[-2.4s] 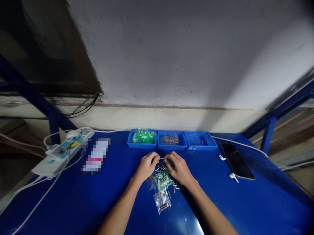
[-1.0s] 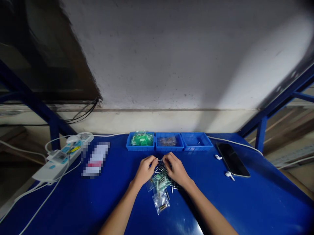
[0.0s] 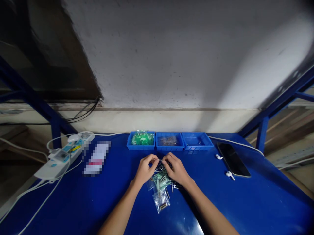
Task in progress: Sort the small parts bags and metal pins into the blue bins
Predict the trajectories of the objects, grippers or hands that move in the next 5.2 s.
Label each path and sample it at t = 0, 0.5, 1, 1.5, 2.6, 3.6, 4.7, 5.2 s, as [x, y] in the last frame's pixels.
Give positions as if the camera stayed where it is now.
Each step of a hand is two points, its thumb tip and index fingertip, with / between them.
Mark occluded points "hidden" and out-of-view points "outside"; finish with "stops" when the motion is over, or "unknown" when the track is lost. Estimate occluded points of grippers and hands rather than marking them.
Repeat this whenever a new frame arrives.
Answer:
silver metal pin: [161, 160] [161, 160] [161, 158] [161, 159] [160, 160] [161, 160] [159, 173] [187, 153]
left hand: [158, 159]/[158, 162] [157, 159]/[157, 165] [157, 159]/[158, 160] [158, 160]/[158, 158] [157, 159]/[157, 164] [158, 160]/[158, 162] [155, 172]/[157, 174] [150, 167]/[153, 167]
right hand: [164, 162]/[163, 162] [164, 162]/[163, 163] [163, 162]/[162, 161] [164, 161]/[163, 163] [164, 162]/[163, 162] [165, 161]/[163, 163] [164, 176]/[163, 176] [189, 157]/[188, 156]

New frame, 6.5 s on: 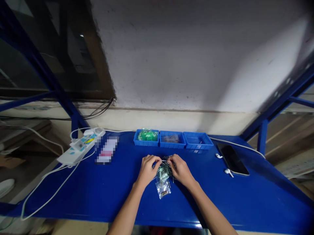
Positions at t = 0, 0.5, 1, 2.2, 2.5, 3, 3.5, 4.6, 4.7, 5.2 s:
silver metal pin: [164, 161] [163, 164] [165, 166] [164, 165] [163, 165] [210, 135] hidden hidden hidden hidden
left hand: [160, 161]/[161, 162] [159, 161]/[161, 165] [161, 165]/[163, 167] [160, 164]/[161, 165] [160, 164]/[162, 168] [157, 164]/[159, 161] [154, 158]/[156, 160] [159, 153]/[160, 157] stops
right hand: [170, 161]/[169, 164] [168, 164]/[168, 166] [168, 168]/[168, 169] [169, 167]/[167, 169] [169, 167]/[165, 165] [210, 137]/[207, 137] [189, 150]/[188, 148] [165, 156]/[166, 157] stops

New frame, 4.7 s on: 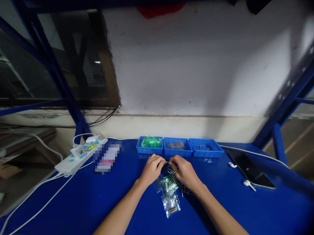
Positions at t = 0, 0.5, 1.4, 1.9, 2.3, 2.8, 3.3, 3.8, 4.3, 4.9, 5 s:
silver metal pin: [167, 162] [166, 160] [168, 162] [167, 161] [168, 162] [198, 148] hidden hidden hidden hidden hidden
silver metal pin: hidden hidden hidden hidden hidden hidden [167, 163] [167, 162] [168, 160] [176, 156] [188, 148]
left hand: [164, 161]/[166, 164] [164, 161]/[166, 163] [164, 162]/[166, 165] [164, 161]/[165, 166] [165, 162]/[167, 164] [167, 167]/[168, 167] [165, 162]/[166, 159] [163, 160]/[165, 162] [165, 161]/[167, 163] [166, 167]/[168, 166] [166, 171]/[167, 170]
right hand: [171, 162]/[171, 165] [170, 163]/[169, 164] [170, 164]/[168, 163] [170, 163]/[168, 163] [171, 163]/[169, 164] [198, 147]/[198, 146] [170, 166]/[168, 165] [170, 163]/[169, 162] [172, 161]/[171, 162] [180, 156]/[181, 162] [190, 150]/[190, 156]

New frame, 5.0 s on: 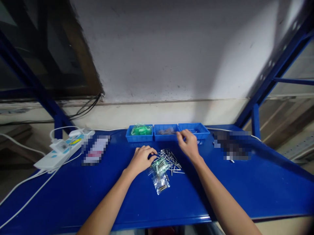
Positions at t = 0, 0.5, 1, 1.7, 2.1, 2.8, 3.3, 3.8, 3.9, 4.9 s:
silver metal pin: hidden [157, 151] [157, 147] [158, 146] [156, 147] [158, 147] [179, 129] hidden hidden hidden
left hand: [155, 156]/[157, 154] [153, 151]/[153, 154] [153, 146]/[154, 148] [153, 148]/[155, 148] [153, 147]/[154, 150] [153, 149]/[154, 150] [156, 153]/[159, 152] [154, 150]/[155, 154] [153, 149]/[155, 152] [153, 148]/[154, 149]
right hand: [178, 133]/[178, 140] [183, 133]/[183, 132] [161, 148]/[160, 149] [163, 145]/[162, 148] [161, 147]/[161, 150] [161, 146]/[160, 150] [182, 130]/[181, 134] [182, 132]/[182, 132] [175, 136]/[174, 136] [160, 146]/[159, 149]

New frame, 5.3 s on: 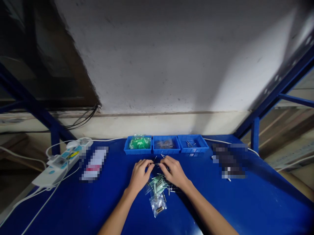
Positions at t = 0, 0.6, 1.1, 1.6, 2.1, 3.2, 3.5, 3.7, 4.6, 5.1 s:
silver metal pin: [156, 164] [163, 157] [160, 160] [160, 161] [191, 142] hidden hidden hidden hidden hidden
silver metal pin: hidden hidden hidden hidden hidden [161, 159] [160, 160] [180, 143] hidden hidden
left hand: [152, 164]/[153, 165] [156, 162]/[157, 164] [156, 161]/[157, 160] [156, 160]/[157, 164] [158, 168]/[158, 168] [156, 161]/[158, 160] [157, 161]/[158, 164] [158, 165]/[160, 162] [156, 160]/[158, 162] [157, 161]/[158, 168]
right hand: [162, 163]/[161, 165] [168, 158]/[166, 156] [163, 161]/[162, 163] [164, 161]/[162, 162] [192, 145]/[193, 145] [164, 161]/[163, 165] [165, 161]/[166, 167] [181, 148]/[181, 151] [164, 162]/[162, 163] [163, 163]/[161, 162]

